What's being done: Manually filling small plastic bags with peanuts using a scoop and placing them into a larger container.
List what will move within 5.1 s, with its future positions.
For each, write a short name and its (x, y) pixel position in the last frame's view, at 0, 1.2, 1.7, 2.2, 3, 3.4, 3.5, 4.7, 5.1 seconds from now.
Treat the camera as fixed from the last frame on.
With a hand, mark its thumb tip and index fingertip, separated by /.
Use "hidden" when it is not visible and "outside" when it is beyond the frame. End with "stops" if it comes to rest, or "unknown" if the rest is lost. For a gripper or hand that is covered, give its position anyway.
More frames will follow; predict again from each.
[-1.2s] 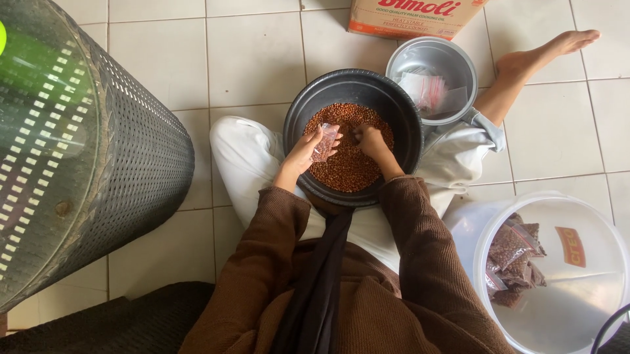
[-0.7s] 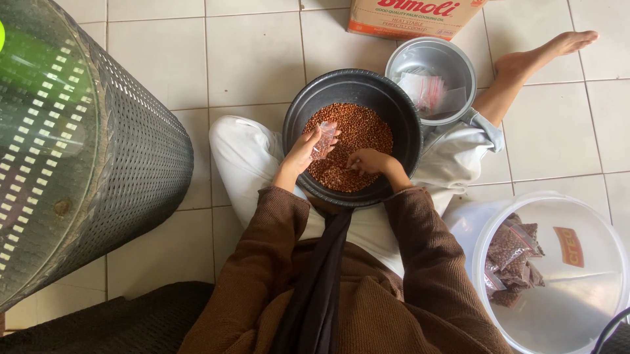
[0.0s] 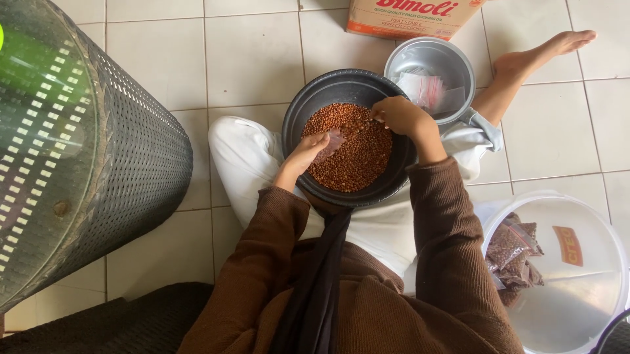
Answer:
dark metal spoon: (360, 127) (355, 166) (358, 148) (345, 128) (355, 171) (359, 153) (363, 133) (343, 165) (343, 165)
left hand: (332, 132)/(340, 130) (328, 130)/(335, 123) (329, 131)/(334, 125) (331, 134)/(335, 129) (336, 133)/(341, 127) (333, 132)/(337, 127) (332, 133)/(337, 126) (322, 125)/(329, 116) (336, 130)/(345, 125)
right hand: (382, 118)/(373, 119) (362, 167)/(355, 165) (379, 136)/(372, 141) (366, 109)/(364, 115) (356, 170)/(353, 170) (374, 141)/(369, 145) (381, 123)/(375, 129) (341, 135)/(344, 132) (343, 140)/(341, 139)

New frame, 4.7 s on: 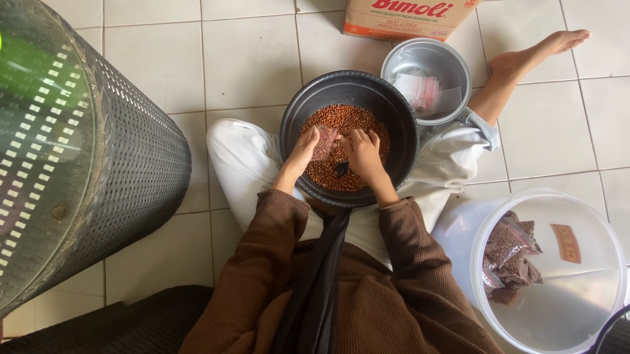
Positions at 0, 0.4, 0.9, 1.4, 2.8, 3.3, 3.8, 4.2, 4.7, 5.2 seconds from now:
small clear plastic bag of peanuts: (324, 142) (331, 147) (333, 148) (336, 150) (335, 149) (335, 149) (337, 150) (355, 143) (518, 185) (604, 259)
left hand: (320, 128)/(327, 119) (335, 132)/(343, 127) (337, 141)/(337, 137) (337, 144)/(338, 140) (334, 140)/(335, 138) (336, 141)/(335, 139) (333, 141)/(333, 139) (353, 150)/(351, 141) (508, 185)/(509, 171) (577, 272)/(612, 256)
right hand: (339, 137)/(343, 134) (342, 142)/(340, 141) (334, 144)/(340, 138) (341, 141)/(342, 139) (339, 141)/(340, 141) (339, 143)/(343, 141) (340, 143)/(343, 144) (365, 140)/(364, 145) (522, 190)/(559, 188) (615, 270)/(621, 265)

